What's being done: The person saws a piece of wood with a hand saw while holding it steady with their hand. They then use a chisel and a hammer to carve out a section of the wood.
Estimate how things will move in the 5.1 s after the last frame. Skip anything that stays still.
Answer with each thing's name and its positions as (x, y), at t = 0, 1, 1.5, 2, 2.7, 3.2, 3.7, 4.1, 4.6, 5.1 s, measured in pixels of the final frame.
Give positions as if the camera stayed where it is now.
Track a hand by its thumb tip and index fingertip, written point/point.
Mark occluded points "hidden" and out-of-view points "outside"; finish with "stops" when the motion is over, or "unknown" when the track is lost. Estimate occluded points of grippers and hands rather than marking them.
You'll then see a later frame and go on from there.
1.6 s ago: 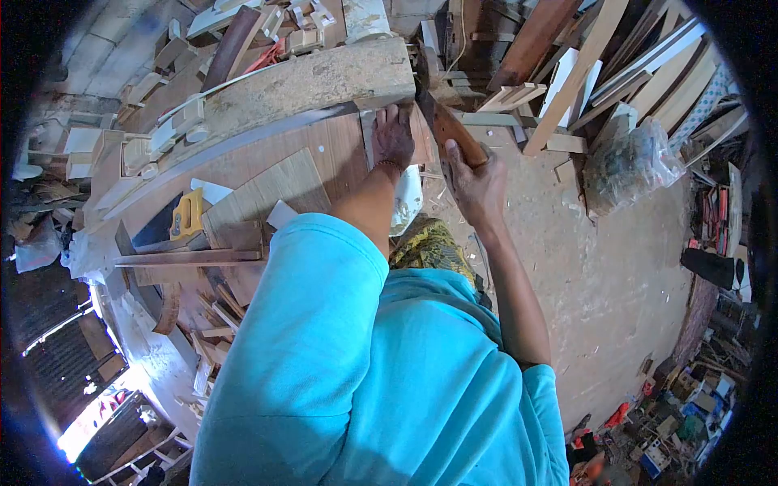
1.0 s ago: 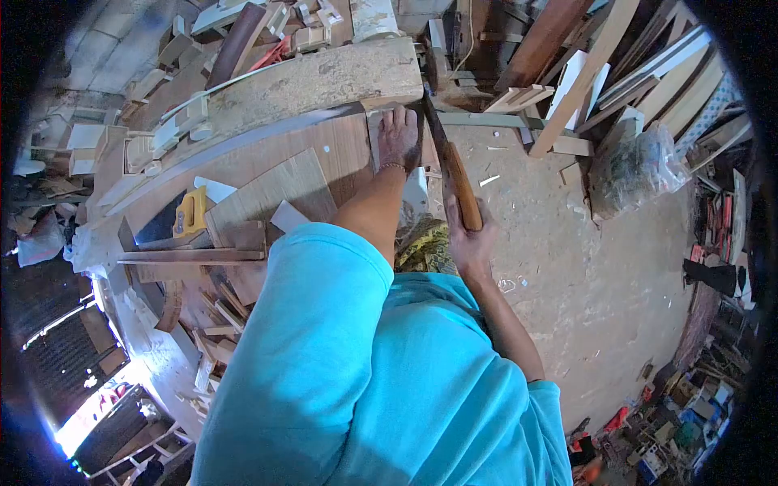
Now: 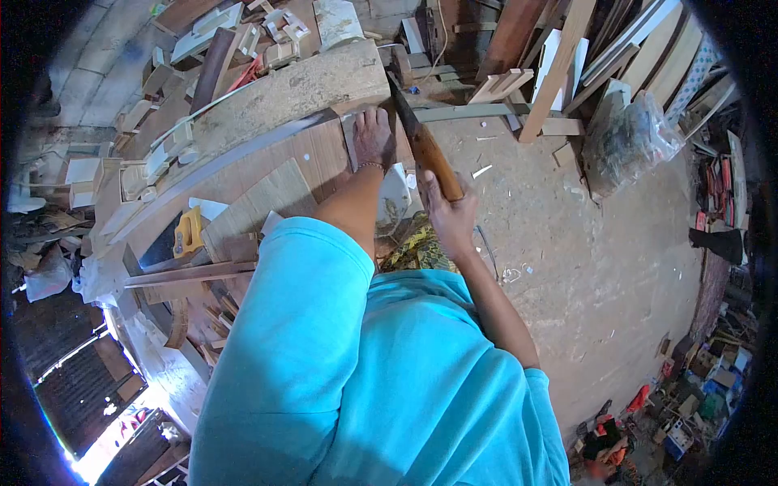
right hand: (426, 178)/(429, 184) (426, 123)/(434, 152) (413, 153)/(421, 168) (419, 187)/(422, 191) (421, 172)/(432, 173) (424, 181)/(432, 187) (423, 183)/(430, 188) (421, 187)/(429, 190) (421, 194)/(429, 196) (418, 192)/(427, 193)

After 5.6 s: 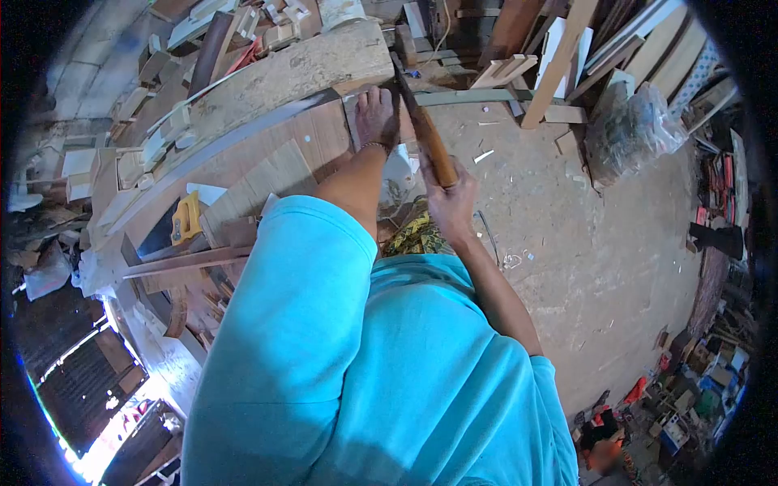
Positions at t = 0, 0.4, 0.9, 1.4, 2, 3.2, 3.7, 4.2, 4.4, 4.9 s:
hand saw with brown wooden handle: (421, 118) (430, 108) (421, 95) (418, 72) (422, 85) (425, 125) (420, 117) (423, 108) (428, 105) (422, 111)
right hand: (423, 164)/(428, 165) (438, 118)/(443, 133) (427, 110)/(440, 113) (414, 47)/(430, 70) (439, 80)/(440, 77) (431, 173)/(438, 170) (422, 166)/(429, 169) (428, 138)/(431, 141) (435, 125)/(436, 128) (424, 154)/(432, 155)

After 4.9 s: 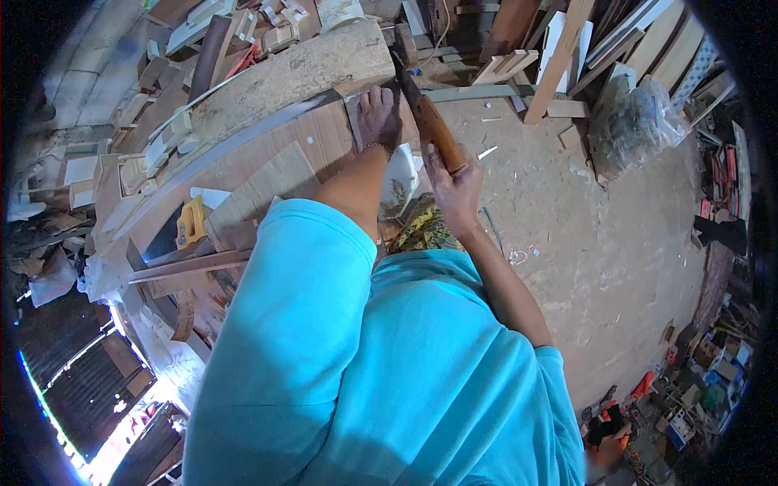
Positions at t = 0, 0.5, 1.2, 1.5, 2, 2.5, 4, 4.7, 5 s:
hand saw with brown wooden handle: (424, 111) (430, 116) (428, 126) (422, 115) (424, 118) (418, 113) (422, 97) (422, 105) (419, 98)
right hand: (427, 154)/(435, 155) (436, 160)/(447, 167) (431, 178)/(440, 180) (427, 154)/(433, 154) (428, 169)/(435, 166) (426, 165)/(431, 166) (425, 140)/(434, 137) (428, 160)/(436, 156) (423, 154)/(432, 144)

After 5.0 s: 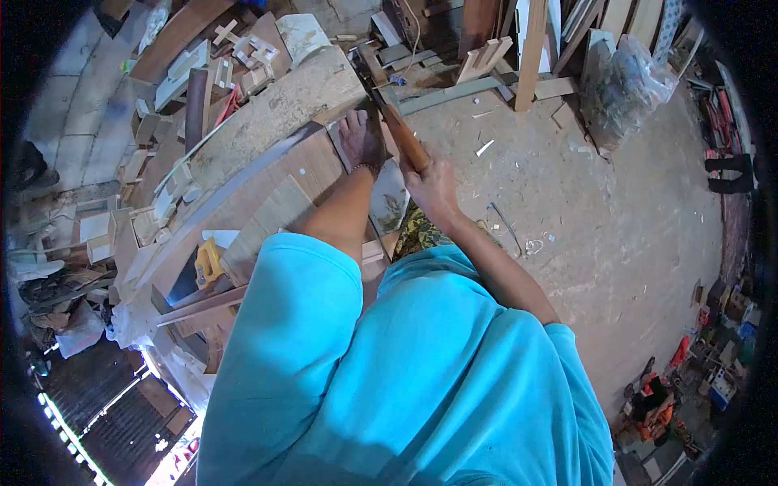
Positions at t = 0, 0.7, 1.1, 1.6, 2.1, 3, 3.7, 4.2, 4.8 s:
hand saw with brown wooden handle: (389, 114) (389, 115) (388, 120) (393, 117) (391, 120) (407, 113) (388, 112) (387, 92) (373, 72)
left hand: (375, 127)/(366, 114) (376, 126)/(370, 114) (371, 130)/(366, 123) (379, 128)/(365, 113) (370, 121)/(363, 113) (361, 118)/(356, 113) stops
right hand: (403, 167)/(410, 156) (407, 167)/(413, 158) (410, 178)/(415, 171) (407, 165)/(411, 159) (400, 161)/(410, 158) (423, 133)/(422, 136) (398, 153)/(406, 150) (375, 89)/(381, 83) (342, 53)/(344, 52)

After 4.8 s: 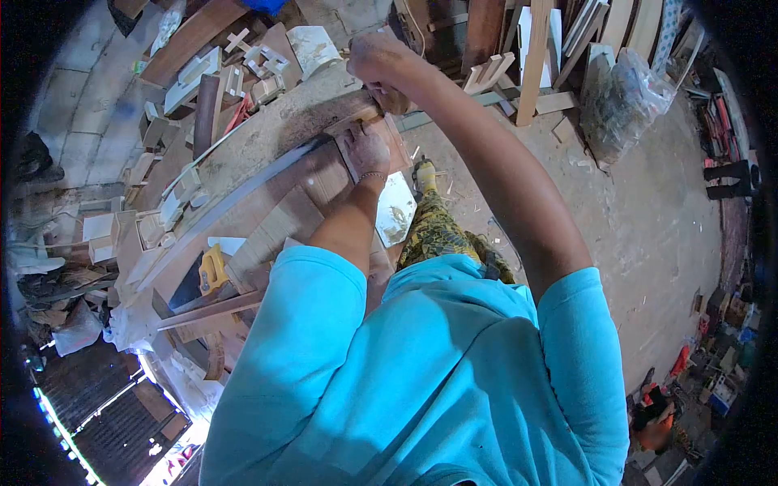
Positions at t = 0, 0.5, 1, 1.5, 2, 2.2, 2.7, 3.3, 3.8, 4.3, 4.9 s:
hand saw with brown wooden handle: (384, 87) (399, 97) (401, 134) (406, 130) (409, 127) (424, 123) (426, 92) (450, 108) (431, 89) (433, 91) (421, 102)
small reddish-brown wood piece: (381, 146) (381, 146) (376, 146) (377, 147) (382, 153) (387, 159) (391, 163) (397, 171) stops
left hand: (372, 135)/(364, 122) (373, 133)/(366, 124) (370, 133)/(361, 127) (369, 133)/(365, 128) (377, 140)/(370, 130) (382, 149)/(377, 137) (384, 155)/(382, 139) (393, 165)/(398, 143) (396, 163)/(395, 138) stops
right hand: (356, 67)/(357, 67) (397, 108)/(402, 90) (413, 175)/(420, 153) (416, 161)/(424, 144) (423, 130)/(426, 120) (426, 102)/(432, 110) (413, 50)/(420, 58) (451, 82)/(451, 74) (429, 25)/(430, 30) (441, 31)/(436, 37) (421, 44)/(413, 48)

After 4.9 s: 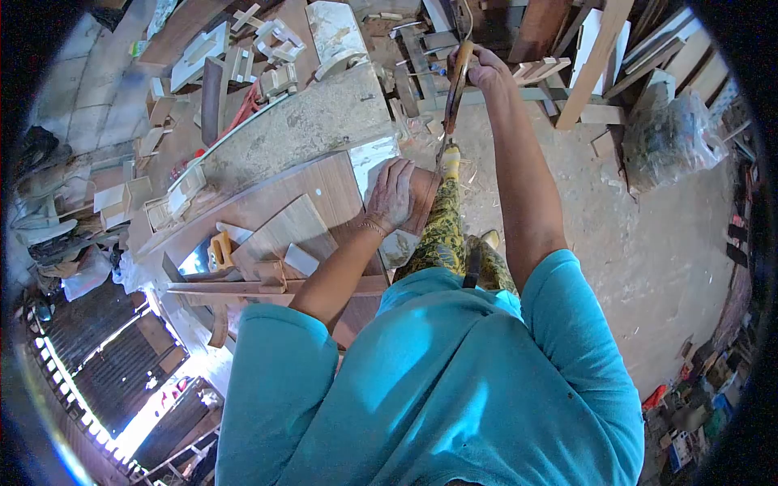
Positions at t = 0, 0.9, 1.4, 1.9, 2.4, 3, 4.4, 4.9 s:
hand saw with brown wooden handle: (452, 112) (481, 146) (464, 208) (433, 226) (424, 230) (419, 236) (423, 214) (420, 207)
small reddish-brown wood piece: (412, 198) (388, 169) (398, 171) (400, 179) (396, 176) (393, 177) (393, 171) (389, 182)
left hand: (408, 188)/(411, 162) (391, 160)/(379, 142) (395, 164)/(390, 146) (402, 174)/(398, 157) (394, 170)/(395, 146) (397, 171)/(394, 150) (395, 165)/(390, 151) (413, 170)/(398, 144)
right hand: (466, 43)/(455, 45) (503, 167)/(502, 158) (476, 237)/(486, 227) (444, 272)/(456, 255) (430, 280)/(446, 258) (424, 288)/(439, 263) (428, 276)/(440, 270) (417, 274)/(437, 265)

